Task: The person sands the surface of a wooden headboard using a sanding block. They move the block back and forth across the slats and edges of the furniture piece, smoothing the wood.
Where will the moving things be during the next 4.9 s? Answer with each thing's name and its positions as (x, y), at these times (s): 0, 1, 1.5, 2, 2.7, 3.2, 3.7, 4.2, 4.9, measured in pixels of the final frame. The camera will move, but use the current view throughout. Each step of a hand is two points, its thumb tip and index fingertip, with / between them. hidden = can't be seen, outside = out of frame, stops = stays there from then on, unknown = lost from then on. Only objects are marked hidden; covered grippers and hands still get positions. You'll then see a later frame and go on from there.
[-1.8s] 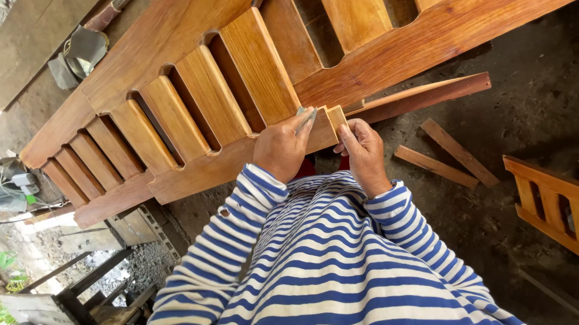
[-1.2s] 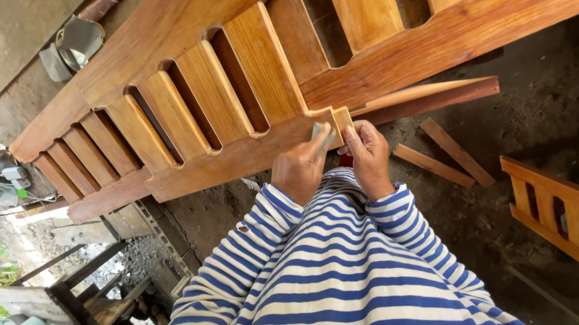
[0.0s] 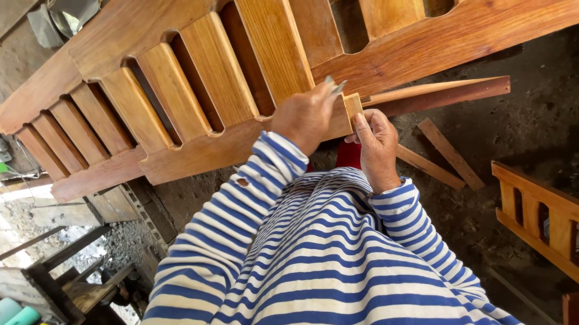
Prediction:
folded grey sandpaper block: (333, 88) (282, 135) (318, 127) (278, 129) (274, 115) (269, 114) (226, 127) (246, 109) (253, 109)
short slatted wooden headboard panel: (194, 81) (204, 80) (202, 82) (207, 80) (203, 81) (207, 84) (207, 79) (205, 70) (203, 73)
left hand: (342, 99)/(334, 98) (280, 144)/(290, 136) (329, 142)/(345, 128) (294, 143)/(301, 126) (284, 120)/(285, 106) (279, 124)/(285, 106) (231, 124)/(227, 140) (253, 120)/(257, 101) (258, 120)/(270, 108)
right hand: (358, 114)/(353, 121) (373, 96)/(369, 103) (377, 97)/(374, 101) (382, 93)/(380, 101) (377, 91)/(375, 103) (378, 90)/(376, 103) (382, 90)/(378, 102) stops

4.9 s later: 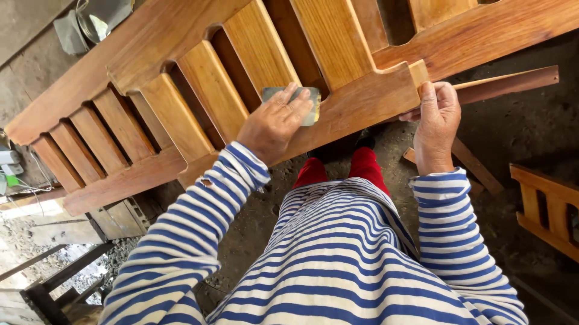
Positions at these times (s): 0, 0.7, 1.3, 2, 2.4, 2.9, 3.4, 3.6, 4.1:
folded grey sandpaper block: (292, 105) (264, 51) (277, 43) (253, 53) (243, 39) (251, 34) (244, 43) (256, 66) (247, 59)
left hand: (296, 116)/(310, 102) (266, 56)/(267, 39) (286, 44)/(293, 50) (257, 70)/(263, 40) (257, 58)/(257, 29) (265, 59)/(266, 29) (254, 60)/(255, 33) (266, 88)/(262, 55) (276, 76)/(271, 51)

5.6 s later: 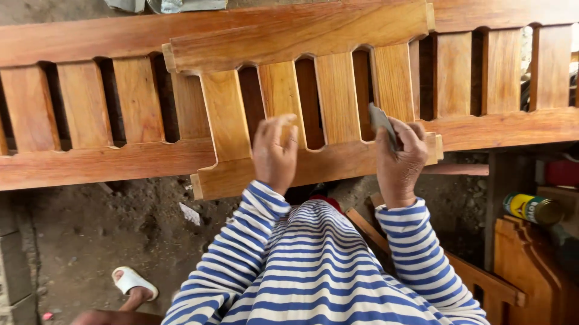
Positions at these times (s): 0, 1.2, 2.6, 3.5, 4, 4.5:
folded grey sandpaper block: (382, 125) (336, 79) (329, 66) (327, 143) (316, 123) (308, 70)
left hand: (295, 127)/(293, 117) (265, 96)/(251, 76) (260, 94)/(252, 77) (257, 95)/(251, 80) (251, 96)/(253, 85) (250, 98)/(253, 86)
right hand: (381, 129)/(388, 119) (328, 87)/(328, 73) (327, 84)/(326, 67) (326, 160)/(326, 145) (311, 142)/(309, 128) (308, 85)/(303, 71)

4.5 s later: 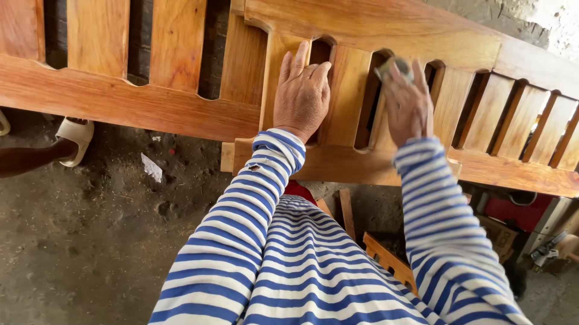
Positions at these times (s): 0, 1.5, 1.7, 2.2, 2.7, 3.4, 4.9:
folded grey sandpaper block: (394, 71) (381, 136) (394, 100) (391, 134) (393, 125) (336, 158) (357, 174)
right hand: (388, 86)/(386, 70) (371, 153)/(379, 133) (387, 114)/(388, 93) (383, 149)/(389, 132) (385, 140)/(390, 123) (338, 170)/(342, 155) (357, 186)/(360, 176)

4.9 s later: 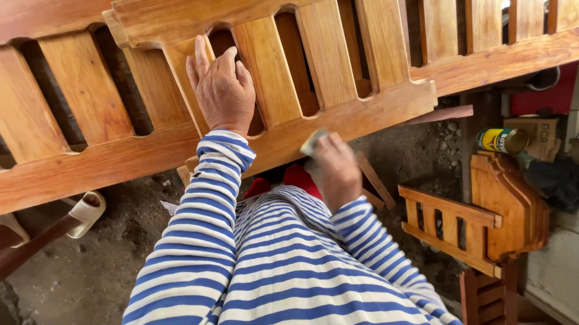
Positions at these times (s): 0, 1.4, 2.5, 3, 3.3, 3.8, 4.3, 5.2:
folded grey sandpaper block: (315, 144) (316, 131) (424, 96) (387, 122) (355, 123) (276, 162) (208, 190) (248, 156)
left hand: (236, 65)/(235, 52) (236, 70)/(236, 54) (238, 67)/(232, 51) (380, 126)/(361, 100) (362, 118)/(366, 110) (295, 154)/(295, 143) (230, 168)/(217, 165) (279, 158)/(268, 139)
right hand: (321, 155)/(316, 145) (323, 138)/(318, 128) (419, 111)/(417, 103) (400, 118)/(393, 110) (378, 117)/(374, 114) (384, 47)/(395, 8) (372, 61)/(394, 9) (371, 68)/(394, 20)

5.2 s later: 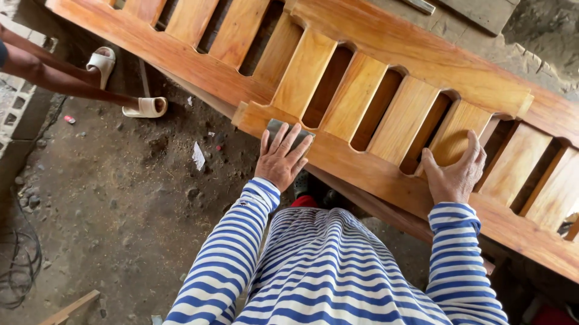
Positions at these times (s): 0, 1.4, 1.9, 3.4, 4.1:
folded grey sandpaper block: (289, 137) (299, 118) (381, 177) (366, 179) (421, 206)
left hand: (307, 158)/(312, 138) (305, 116)/(297, 119) (394, 202)/(401, 189) (371, 203)/(385, 193) (437, 232)/(445, 222)
right hand: (427, 153)/(470, 133) (421, 155)/(467, 135) (421, 157)/(468, 136) (440, 157)/(467, 138) (475, 200)/(482, 183)

